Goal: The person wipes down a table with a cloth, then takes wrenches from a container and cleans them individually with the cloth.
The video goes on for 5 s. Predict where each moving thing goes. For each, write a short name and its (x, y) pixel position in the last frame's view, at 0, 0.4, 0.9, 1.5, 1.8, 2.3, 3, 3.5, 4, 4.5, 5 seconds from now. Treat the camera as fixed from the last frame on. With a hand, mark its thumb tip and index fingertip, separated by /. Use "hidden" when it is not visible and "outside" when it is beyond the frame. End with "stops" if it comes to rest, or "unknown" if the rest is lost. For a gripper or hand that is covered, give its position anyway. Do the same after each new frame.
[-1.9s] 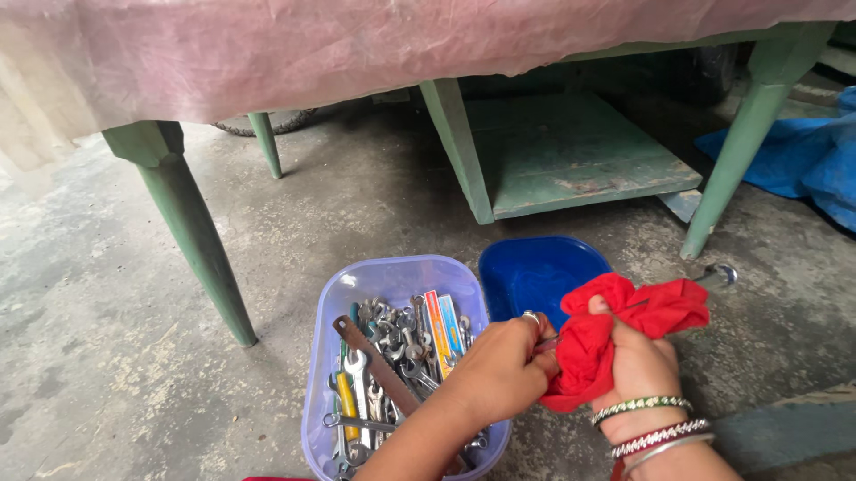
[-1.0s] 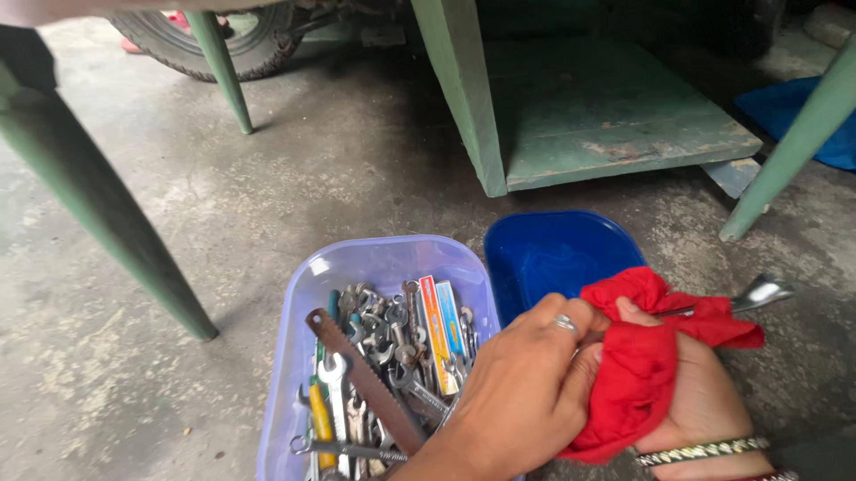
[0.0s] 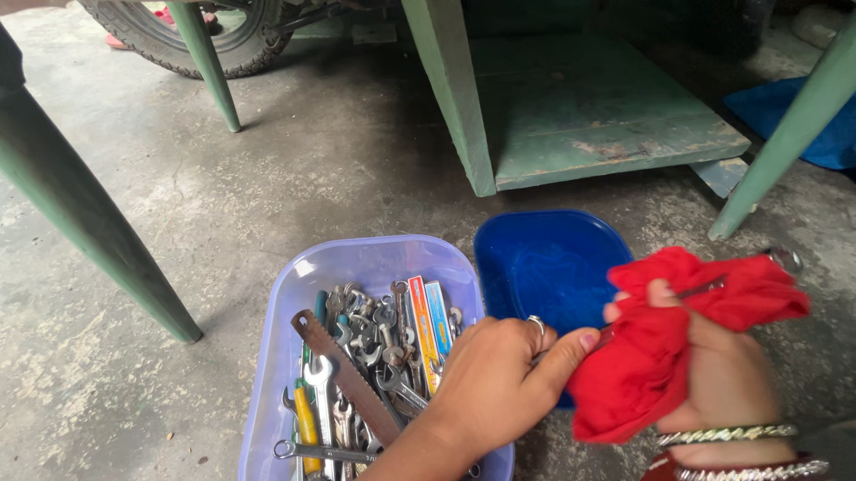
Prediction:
red cloth: (662, 334) (617, 343) (641, 340) (527, 362) (536, 353) (528, 349) (556, 354) (556, 354) (559, 366) (568, 366) (553, 358)
long chrome ring wrench: (675, 297) (638, 295) (571, 336) (536, 324) (539, 324) (537, 326) (519, 331) (517, 327) (525, 337) (534, 334) (525, 321)
left hand: (584, 335)/(537, 381) (567, 305)/(534, 378) (534, 337)/(515, 356) (507, 316)/(494, 334) (508, 321)/(496, 336) (501, 309)/(508, 327) (475, 337)/(496, 322) (465, 320)/(480, 298) (496, 332)/(482, 313) (499, 328)/(489, 300) (513, 324)/(501, 300)
right hand: (664, 286)/(631, 294) (611, 298)/(590, 289) (675, 310)/(666, 288) (539, 363)/(537, 330) (542, 361)/(542, 338) (539, 367)/(530, 320) (556, 352)/(557, 309) (560, 368)/(568, 327) (560, 370)/(569, 331) (576, 359)/(573, 324) (560, 353)/(554, 317)

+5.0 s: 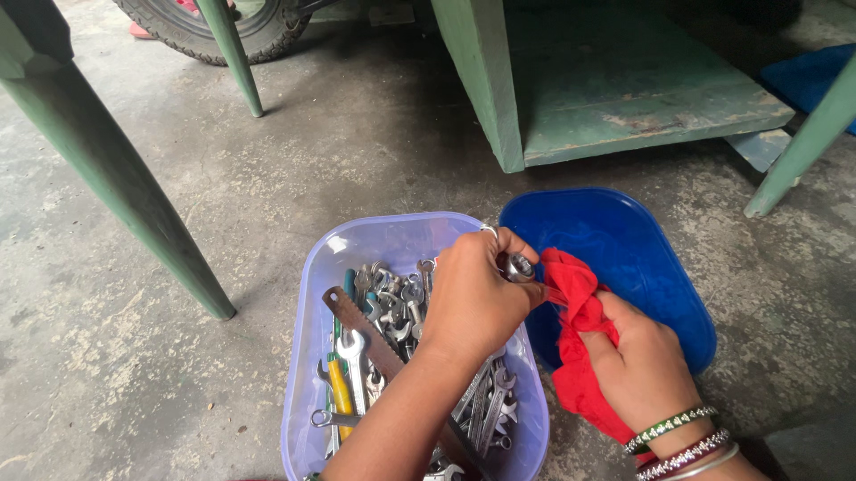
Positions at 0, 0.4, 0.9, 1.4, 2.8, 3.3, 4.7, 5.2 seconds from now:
red cloth: (579, 331) (593, 340) (568, 295) (591, 303) (594, 331) (573, 318) (557, 344) (632, 334)
long chrome ring wrench: (551, 294) (561, 301) (543, 288) (558, 298) (568, 306) (548, 301) (533, 307) (560, 318)
left hand: (541, 295)/(528, 272) (542, 296)/(524, 272) (546, 301)/(537, 277) (566, 309)/(559, 289) (538, 299)/(543, 283) (524, 298)/(544, 282) (531, 316)/(519, 305) (530, 328)/(497, 317)
right hand: (586, 327)/(579, 292) (603, 326)/(601, 295) (551, 330)/(555, 278) (573, 324)/(570, 284) (608, 321)/(602, 293) (582, 324)/(570, 283) (574, 356)/(548, 320) (642, 325)/(635, 306)

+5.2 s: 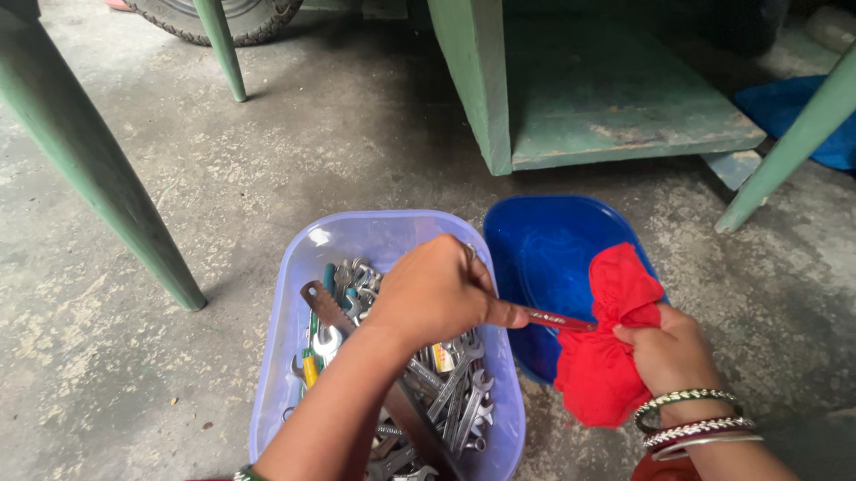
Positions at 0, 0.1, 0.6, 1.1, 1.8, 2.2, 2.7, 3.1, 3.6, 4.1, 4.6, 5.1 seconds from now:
red cloth: (613, 337) (618, 342) (666, 308) (640, 313) (656, 301) (638, 302) (691, 295) (681, 242) (561, 310) (556, 314) (711, 272) (673, 318)
long chrome ring wrench: (546, 318) (544, 321) (568, 314) (622, 287) (657, 250) (616, 275) (631, 320) (647, 302) (519, 291) (490, 275) (548, 274) (573, 316)
left hand: (519, 327)/(486, 314) (511, 323)/(477, 313) (526, 330)/(495, 340) (565, 327)/(558, 327) (582, 337)/(591, 329) (572, 303)/(583, 319) (599, 348)/(608, 356) (605, 274)/(604, 255) (467, 185)/(474, 205) (376, 195)/(394, 208) (442, 214)/(431, 236) (538, 315)/(489, 338)
right hand: (624, 329)/(618, 310) (619, 317)/(613, 303) (677, 294)/(696, 273) (645, 285)/(626, 265) (657, 266)/(651, 253) (643, 276)/(626, 259) (671, 272)/(674, 271) (656, 253)/(670, 223) (554, 346)/(542, 293) (554, 347)/(550, 315) (665, 254)/(693, 177) (720, 278)/(700, 259)

